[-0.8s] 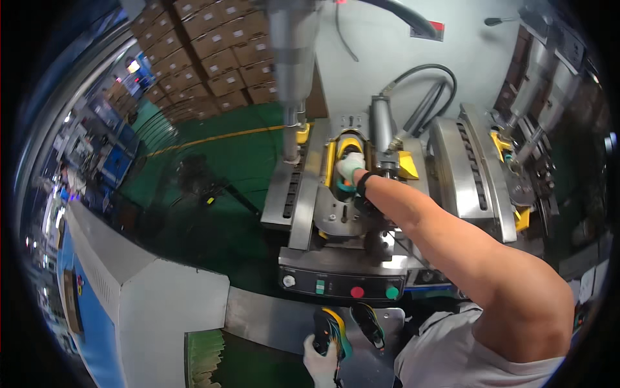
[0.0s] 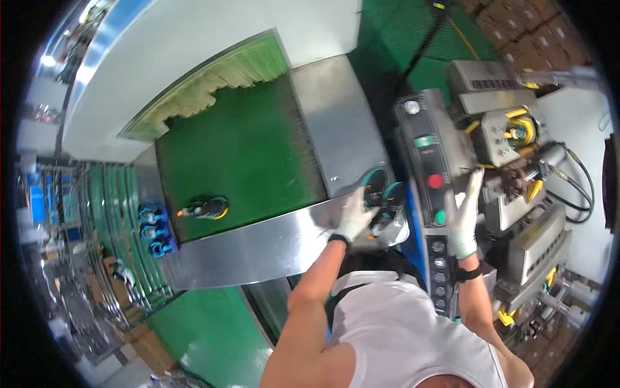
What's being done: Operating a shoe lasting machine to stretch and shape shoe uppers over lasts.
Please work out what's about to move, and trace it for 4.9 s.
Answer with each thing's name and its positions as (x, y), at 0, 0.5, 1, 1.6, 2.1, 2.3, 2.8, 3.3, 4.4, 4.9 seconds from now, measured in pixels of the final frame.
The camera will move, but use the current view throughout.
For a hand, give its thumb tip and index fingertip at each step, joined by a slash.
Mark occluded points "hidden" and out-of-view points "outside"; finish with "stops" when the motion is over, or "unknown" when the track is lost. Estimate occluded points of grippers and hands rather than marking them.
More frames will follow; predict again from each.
black and teal sneaker with yellow trim: (205, 209) (205, 209) (259, 208) (481, 337) (501, 363) (498, 357) (492, 365) (472, 365) (524, 287) hidden
black and teal sneaker with yellow trim: hidden hidden hidden (541, 304) (541, 304) (541, 304) (541, 304) (523, 273) (320, 204) (359, 187)
left hand: (378, 208)/(367, 190) (218, 222)/(210, 201) (262, 217)/(262, 197) (440, 283)/(461, 260) (458, 284)/(469, 273) (469, 283)/(482, 272) (522, 281)/(529, 276) (517, 255)/(525, 244) (288, 207)/(280, 186) (340, 203)/(343, 178)
right hand: (454, 194)/(478, 173) (423, 232)/(441, 208) (348, 233)/(357, 218) (456, 340)/(453, 311) (477, 367)/(484, 345) (475, 362)/(481, 342) (472, 361)/(476, 348) (452, 359)/(457, 351) (525, 266)/(523, 266) (428, 270)/(456, 256)

